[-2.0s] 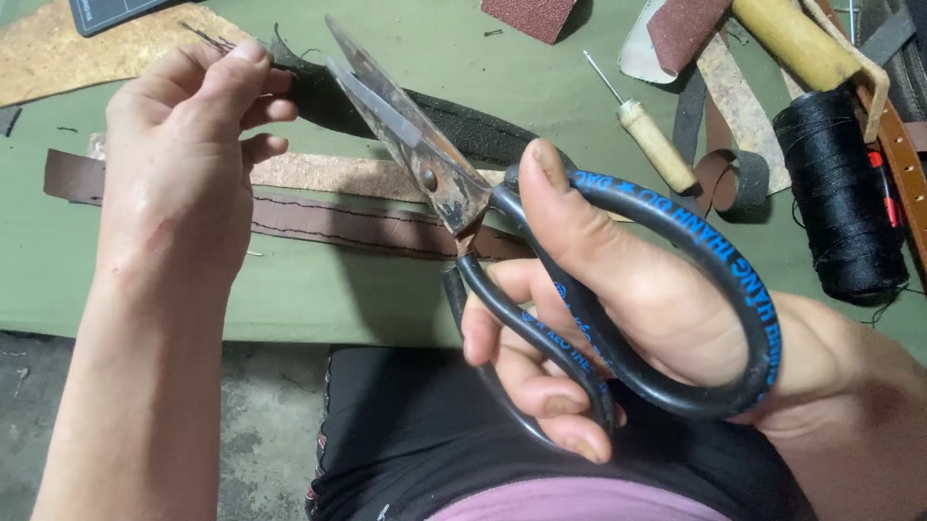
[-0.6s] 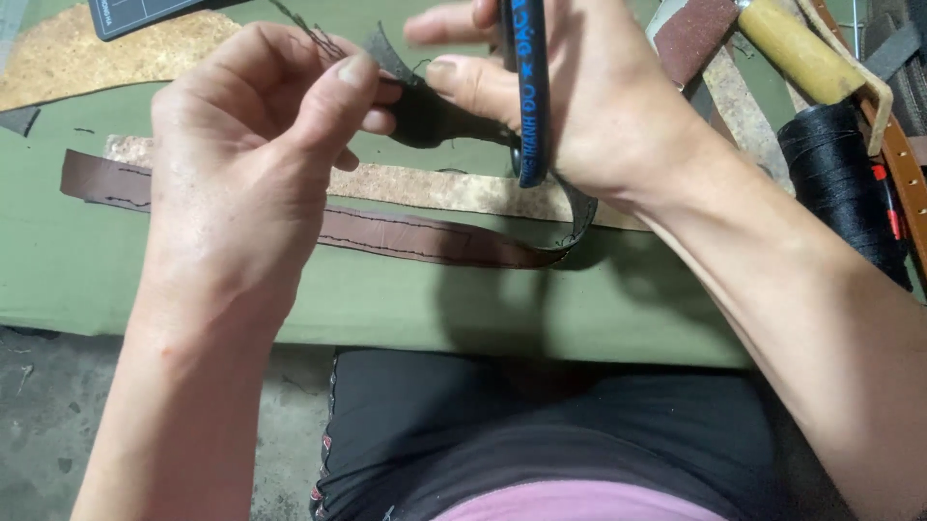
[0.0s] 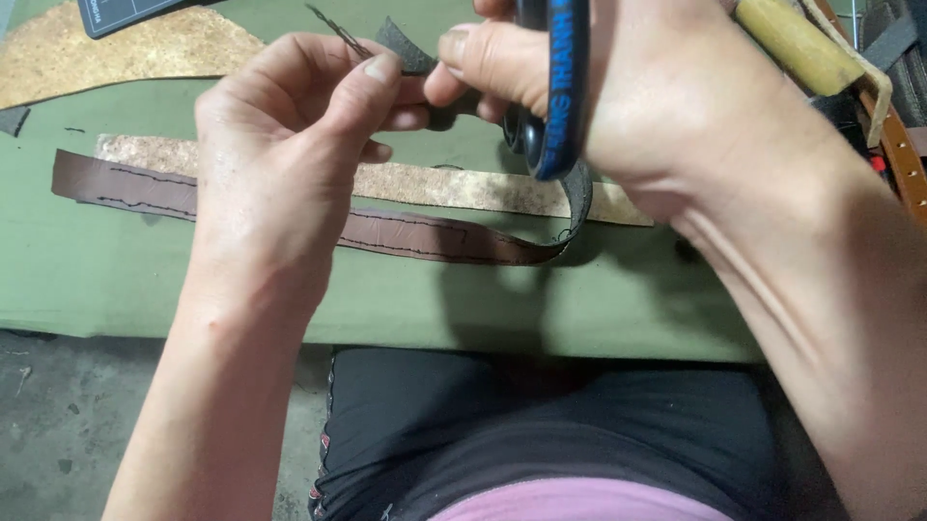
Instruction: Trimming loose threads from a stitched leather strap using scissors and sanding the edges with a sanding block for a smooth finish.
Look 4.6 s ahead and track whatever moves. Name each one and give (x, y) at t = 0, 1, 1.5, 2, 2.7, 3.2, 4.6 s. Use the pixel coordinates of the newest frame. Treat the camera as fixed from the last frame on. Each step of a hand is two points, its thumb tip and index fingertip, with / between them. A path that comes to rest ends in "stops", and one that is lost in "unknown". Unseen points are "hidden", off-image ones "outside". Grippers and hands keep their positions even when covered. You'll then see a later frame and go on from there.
large black-handled scissors: (553, 65) (527, 60) (521, 53) (552, 43) (537, 41) (513, 12) (587, 279)
brown leather strap with black stitching: (565, 243) (565, 241) (560, 244) (559, 248) (554, 252) (536, 254) (587, 223)
needles with black thread: (345, 35) (387, 34) (390, 66) (420, 73) (455, 80) (433, 78) (334, 3)
left hand: (395, 59)/(389, 77) (428, 74)/(390, 75) (418, 96)/(411, 92) (328, 152)/(330, 131) (488, 84)/(460, 95) (458, 81)/(454, 99) outside
right hand: (441, 42)/(473, 33) (450, 80)/(452, 35) (485, 73)/(529, 20) (484, 59)/(537, 11) (506, 57)/(529, 21) (507, 57)/(531, 5) (602, 289)/(554, 394)

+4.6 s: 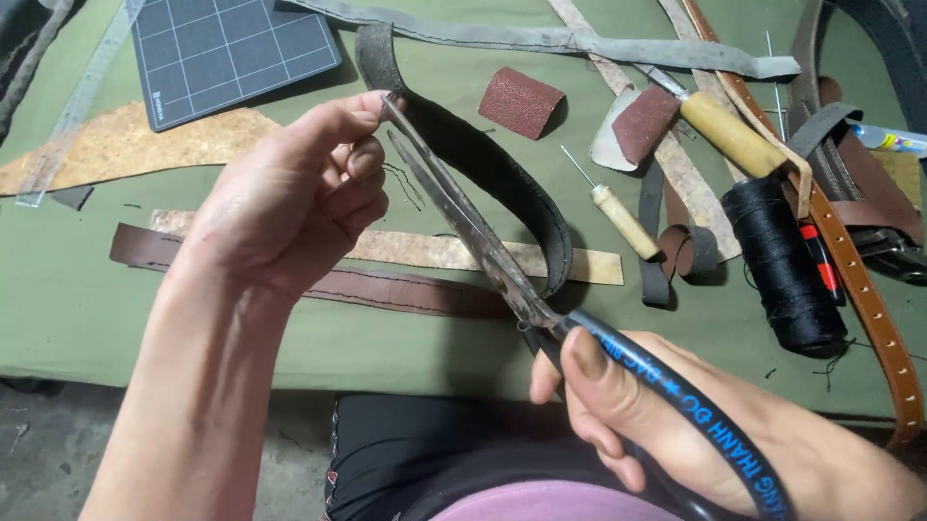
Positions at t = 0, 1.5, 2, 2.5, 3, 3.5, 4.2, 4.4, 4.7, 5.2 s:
large black-handled scissors: (558, 330) (569, 273) (552, 259) (550, 257) (548, 263) (549, 271) (545, 245) (539, 245) stops
brown leather strap with black stitching: (553, 287) (507, 299) (496, 298) (497, 297) (491, 298) stops
needles with black thread: (369, 137) (412, 149) (424, 151) (424, 151) (424, 147) (427, 152) (430, 149) (423, 144) (414, 131) (409, 142)
left hand: (379, 119)/(391, 113) (410, 113)/(383, 134) (423, 112)/(413, 127) (418, 109)/(403, 124) (421, 115)/(410, 123) (422, 114)/(399, 133) (433, 104)/(408, 132) (424, 99)/(388, 129) (416, 86)/(385, 108) (412, 99)/(395, 116)
right hand: (566, 337)/(536, 429) (618, 256)/(577, 383) (599, 234)/(533, 371) (597, 229)/(517, 379) (577, 230)/(526, 386) (567, 237)/(551, 383) (583, 209)/(515, 354) (562, 209)/(528, 347) (543, 206)/(549, 350) (536, 220)/(547, 352)

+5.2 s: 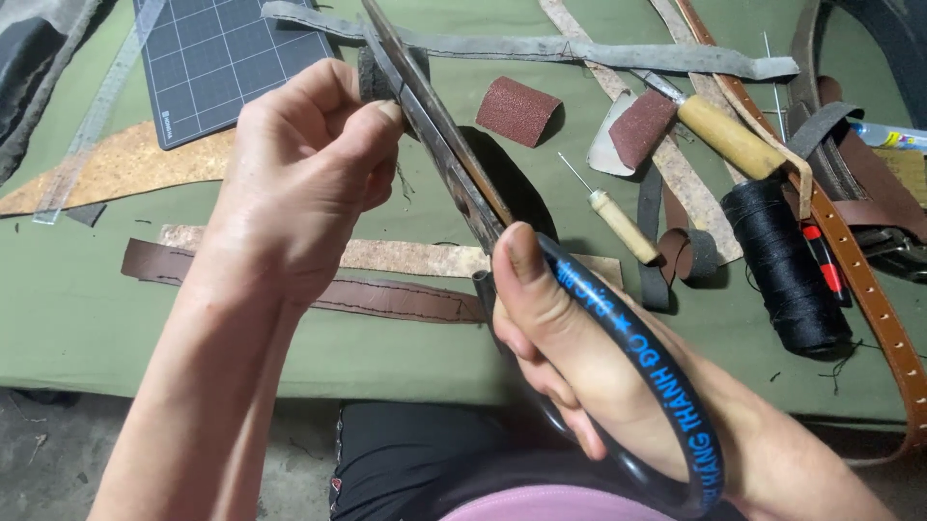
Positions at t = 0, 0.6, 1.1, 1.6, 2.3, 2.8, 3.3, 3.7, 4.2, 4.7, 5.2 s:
large black-handled scissors: (510, 253) (500, 221) (764, 124) (766, 161) (797, 186) (760, 170) stops
brown leather strap with black stitching: (478, 308) (468, 305) (533, 290) (533, 293) (531, 290) (535, 290) (533, 290) (520, 295) (509, 267) (496, 236) (509, 220)
needles with black thread: (397, 156) (390, 152) (386, 149) (397, 157) (420, 168) (454, 163) hidden hidden hidden hidden hidden
left hand: (399, 115)/(383, 132) (395, 103)/(380, 114) (378, 109)/(355, 123) (393, 108)/(359, 127) (424, 122)/(391, 148) (476, 119)/(443, 161) (126, 160)/(171, 107) (307, 187)/(329, 157) (358, 98)/(297, 58) (245, 117)/(325, 88) (342, 139)/(333, 86)
right hand: (516, 230)/(535, 358) (471, 215)/(520, 333) (757, 92)/(696, 200) (756, 193)/(799, 217) (787, 192)/(830, 220) (533, 209)/(507, 106) (508, 151)/(508, 155) (454, 155)/(471, 149) (492, 79)/(495, 73) (548, 28)/outside (517, 40)/(515, 14)

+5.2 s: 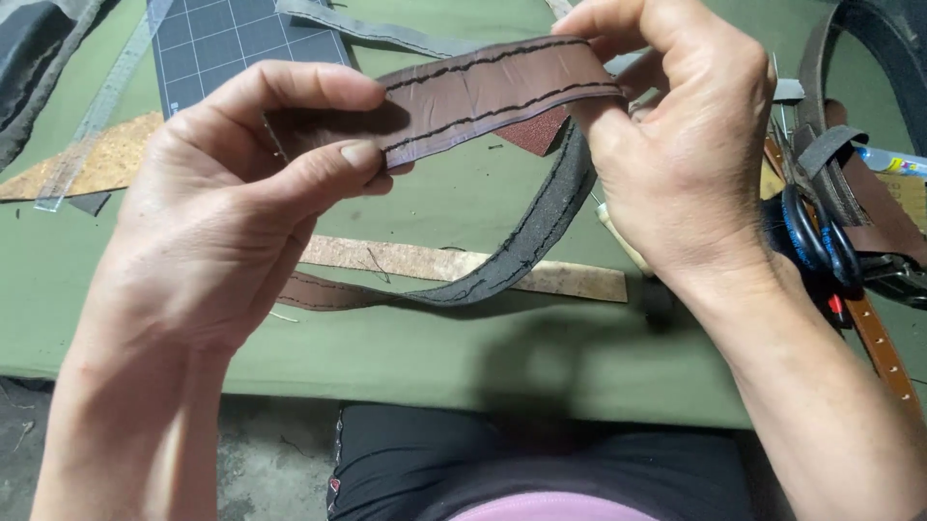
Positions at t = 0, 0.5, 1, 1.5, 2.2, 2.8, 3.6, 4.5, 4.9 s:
brown leather strap with black stitching: (539, 239) (562, 205) (595, 156) (649, 138) (508, 191) (497, 229) (362, 203) (339, 211) (340, 213)
left hand: (381, 152)/(372, 98) (338, 154)/outside (290, 143)/(237, 83) (228, 154)/(181, 133) (491, 162)/(479, 189) (441, 227)/(436, 228) (236, 161)/(257, 170) (518, 232)/(503, 214) (477, 240)/(479, 244)
right hand: (554, 58)/(557, 34) (603, 76)/(591, 42) (658, 130)/(598, 56) (686, 115)/(642, 52) (567, 176)/(518, 114) (586, 243)/(567, 213) (617, 228)/(584, 192) (527, 221)/(523, 197) (553, 262)/(539, 232)

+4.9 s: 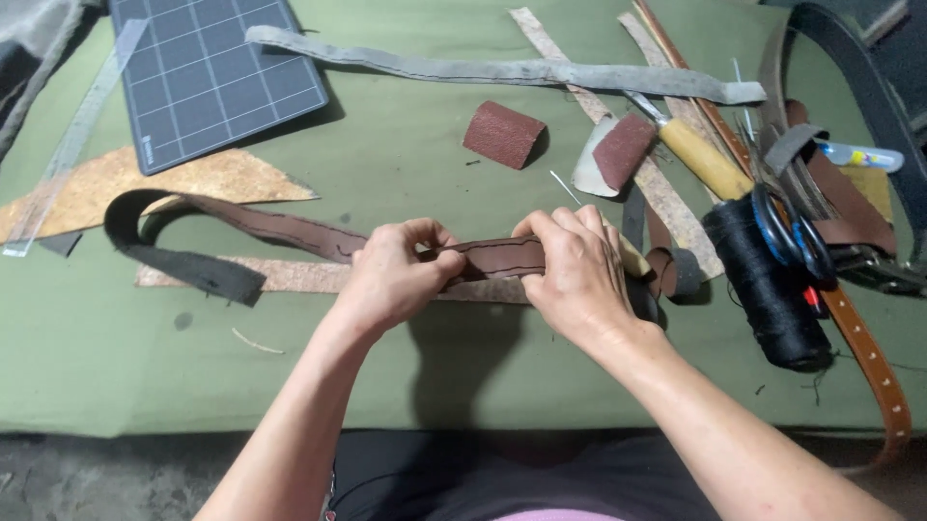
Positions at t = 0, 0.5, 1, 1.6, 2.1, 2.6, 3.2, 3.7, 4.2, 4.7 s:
brown leather strap with black stitching: (319, 239) (327, 235) (346, 233) (354, 228) (342, 234) (352, 247) (414, 254) (406, 246) (450, 249) (492, 207)
left hand: (458, 257)/(460, 261) (490, 256)/(494, 226) (503, 241)/(495, 245) (498, 242)/(501, 236) (498, 226)/(504, 218) (533, 233)/(538, 232) (469, 262)/(422, 281) (414, 250)/(392, 279) (440, 246)/(430, 277) (496, 204)/(506, 209)
right hand: (535, 273)/(519, 245) (549, 266)/(529, 230) (551, 279)/(540, 230) (546, 285)/(542, 245) (534, 229)/(531, 227) (519, 219)/(520, 230) (664, 138)/(725, 146) (745, 104)/(655, 135) (882, 95)/(733, 102) (543, 169)/(465, 259)

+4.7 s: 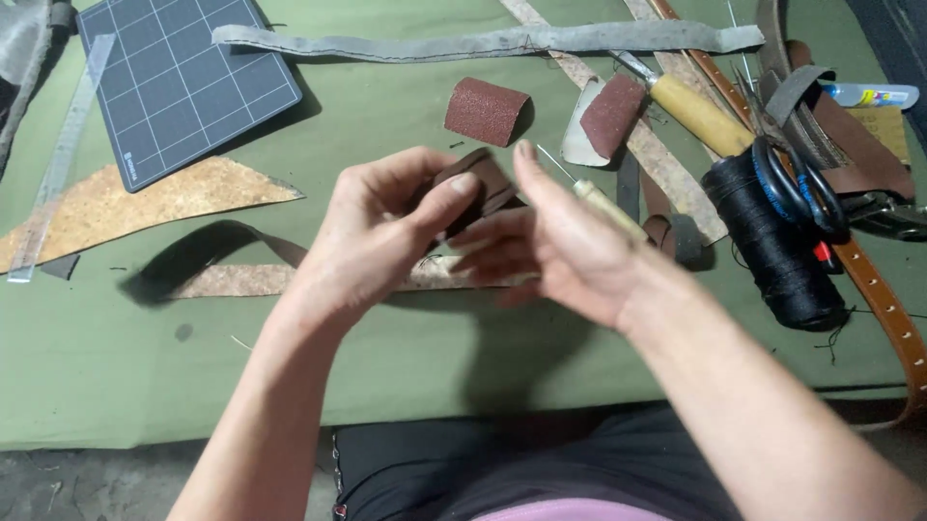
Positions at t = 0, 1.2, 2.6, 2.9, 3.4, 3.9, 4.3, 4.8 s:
brown leather strap with black stitching: (471, 188) (525, 191) (574, 179) (664, 141) (668, 95) (611, 161) (581, 189) (582, 177)
left hand: (473, 184)/(486, 188) (428, 268)/(423, 275) (508, 252)/(517, 241) (510, 296)/(514, 271) (373, 197)/(360, 165) (305, 231)/(325, 231) (274, 269)/(293, 271) (208, 282)/(219, 289)
right hand: (523, 141)/(451, 244) (555, 182)/(544, 191) (521, 159)/(525, 192) (717, 37)/(728, 50) (679, 95)/(660, 115) (605, 132)/(589, 157) (598, 170)/(575, 198) (593, 158)/(573, 184)

